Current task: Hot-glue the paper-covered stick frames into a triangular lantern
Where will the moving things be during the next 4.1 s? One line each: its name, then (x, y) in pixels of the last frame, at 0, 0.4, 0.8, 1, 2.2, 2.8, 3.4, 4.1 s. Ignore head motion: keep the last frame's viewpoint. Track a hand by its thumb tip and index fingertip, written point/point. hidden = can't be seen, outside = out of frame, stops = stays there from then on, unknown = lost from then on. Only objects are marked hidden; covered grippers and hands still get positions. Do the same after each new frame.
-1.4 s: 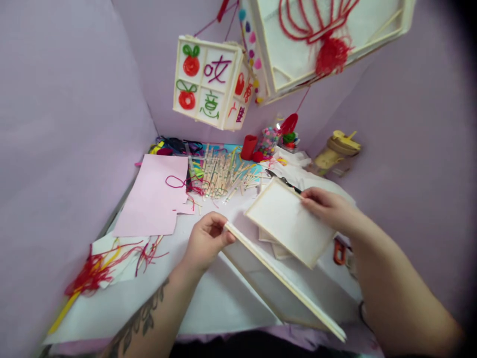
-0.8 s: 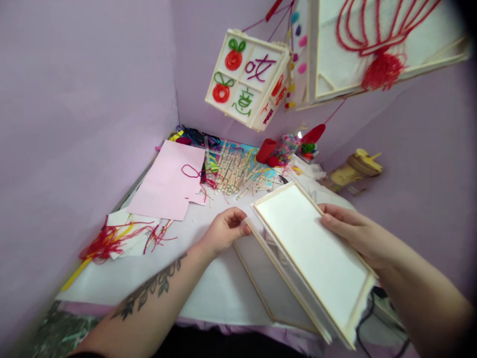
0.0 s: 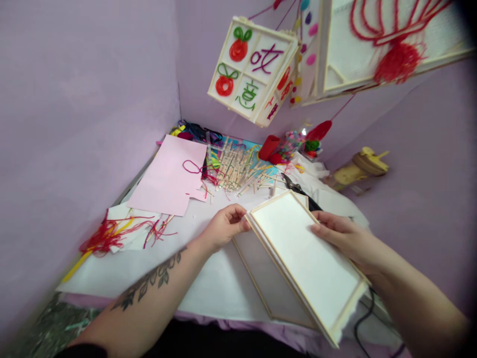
paper-covered stick frame: (307, 259) (303, 256) (299, 245) (299, 245) (301, 253) stops
left hand: (256, 226)/(246, 220) (255, 225)/(246, 218) (256, 225)/(247, 215) (258, 225)/(248, 214) (251, 223)/(253, 213) (250, 225)/(250, 218) (248, 225)/(248, 219) (249, 225)/(246, 218)
right hand: (305, 225)/(300, 224) (304, 226)/(302, 223) (307, 223)/(307, 222) (308, 223)/(308, 222) (305, 225)/(303, 224) (302, 226)/(299, 226) (333, 235)/(320, 237) outside/(372, 355)

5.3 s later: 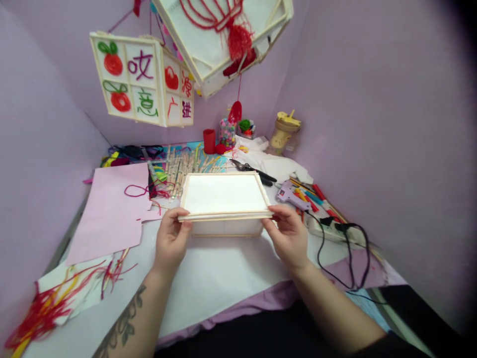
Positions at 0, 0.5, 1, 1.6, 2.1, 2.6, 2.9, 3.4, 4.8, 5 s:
left hand: (189, 220)/(186, 214) (190, 220)/(187, 215) (189, 221)/(187, 216) (189, 221)/(188, 217) (190, 222)/(189, 217) (190, 223)/(188, 218) (189, 223)/(188, 218) (190, 223)/(188, 219) (178, 220)/(168, 217) (178, 221)/(169, 218)
right hand: (264, 219)/(268, 209) (265, 221)/(268, 211) (265, 220)/(269, 212) (248, 223)/(243, 218) (250, 225)/(240, 218) (251, 226)/(245, 218) (269, 212)/(265, 203) (261, 213)/(254, 203) (261, 216)/(258, 202) (260, 217)/(258, 202)

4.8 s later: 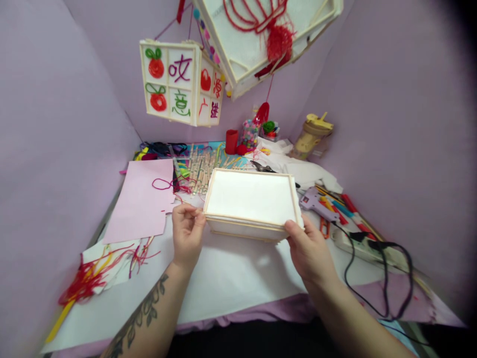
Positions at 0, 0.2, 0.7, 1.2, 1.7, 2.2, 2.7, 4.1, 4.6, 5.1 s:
left hand: (202, 214)/(193, 210) (202, 215)/(194, 212) (202, 216)/(197, 202) (202, 215)/(195, 206) (204, 216)/(201, 199) (216, 210)/(199, 192) (217, 211)/(198, 189) (217, 211)/(202, 191) (217, 212)/(203, 192) (217, 212)/(204, 194)
right hand: (285, 220)/(281, 205) (285, 221)/(282, 205) (285, 221)/(281, 205) (285, 223)/(282, 205) (285, 223)/(281, 206) (285, 224)/(282, 207) (288, 223)/(280, 208) (296, 225)/(287, 228) (291, 222)/(279, 211) (281, 222)/(275, 210)

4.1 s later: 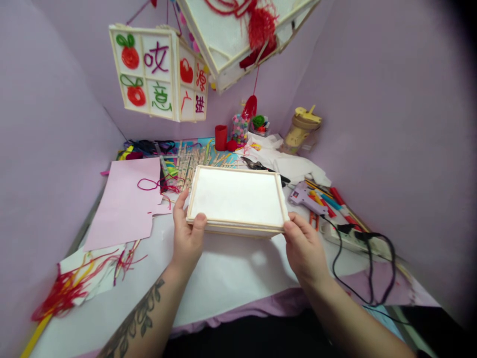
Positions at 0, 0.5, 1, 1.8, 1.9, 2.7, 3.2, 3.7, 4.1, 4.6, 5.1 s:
paper-covered stick frame: (237, 197) (237, 196) (239, 198) (238, 200) (238, 199) (223, 219) (214, 230) (213, 231) (212, 232) (213, 233) (216, 233)
paper-covered stick frame: hidden hidden hidden hidden hidden (256, 189) (256, 189) (256, 194) (262, 195) (268, 177) (253, 214)
right hand: (284, 222)/(276, 225) (279, 220)/(267, 209) (268, 220)/(263, 207) (287, 226)/(295, 197) (292, 224)/(293, 199) (252, 263)/(239, 262) (256, 220)/(250, 218) (235, 218)/(233, 217) (243, 219)/(243, 215) (271, 195)/(270, 177) (244, 208)/(227, 195)

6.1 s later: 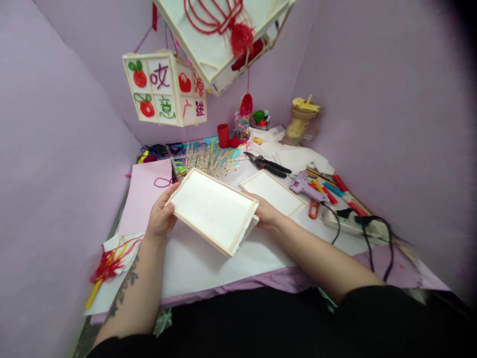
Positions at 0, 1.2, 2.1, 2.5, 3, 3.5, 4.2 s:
paper-covered stick frame: hidden hidden (202, 252) (198, 227) (194, 195) (211, 212) (209, 211)
paper-covered stick frame: (213, 210) (214, 221) (218, 220) (222, 215) (235, 226) (244, 235) (244, 235)
paper-covered stick frame: (252, 223) hidden hidden hidden (247, 174) (248, 187) (250, 205)
left hand: (176, 204)/(179, 185) (174, 209)/(179, 189) (185, 218)/(182, 233) (193, 215)/(189, 221) (206, 240)/(198, 230) (216, 246)/(214, 232) (213, 244)/(207, 235)
right hand: (235, 206)/(228, 200) (233, 204)/(234, 204) (238, 209)/(232, 205) (249, 211)/(244, 201) (258, 232)/(256, 224) unknown

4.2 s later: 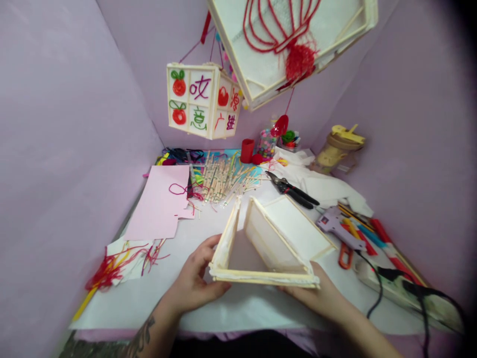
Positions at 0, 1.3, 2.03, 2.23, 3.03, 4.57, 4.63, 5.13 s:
paper-covered stick frame: (227, 239) (214, 179) (201, 227) (198, 240) (211, 217) (211, 225) stops
paper-covered stick frame: (264, 277) (239, 226) outside (233, 330) (248, 255) (249, 252) (254, 250) (257, 256)
paper-covered stick frame: (273, 239) (250, 176) (239, 343) (242, 298) (277, 218) (268, 221) stops
left hand: (228, 283)/(222, 269) (217, 237)/(213, 210) unknown
right hand: (277, 283)/(276, 280) (270, 250)/(275, 232) (282, 295)/(275, 300) (273, 290)/(268, 285) (272, 262)/(274, 260) (270, 265)/(265, 250) (267, 265)/(265, 249) (268, 266)/(268, 255)

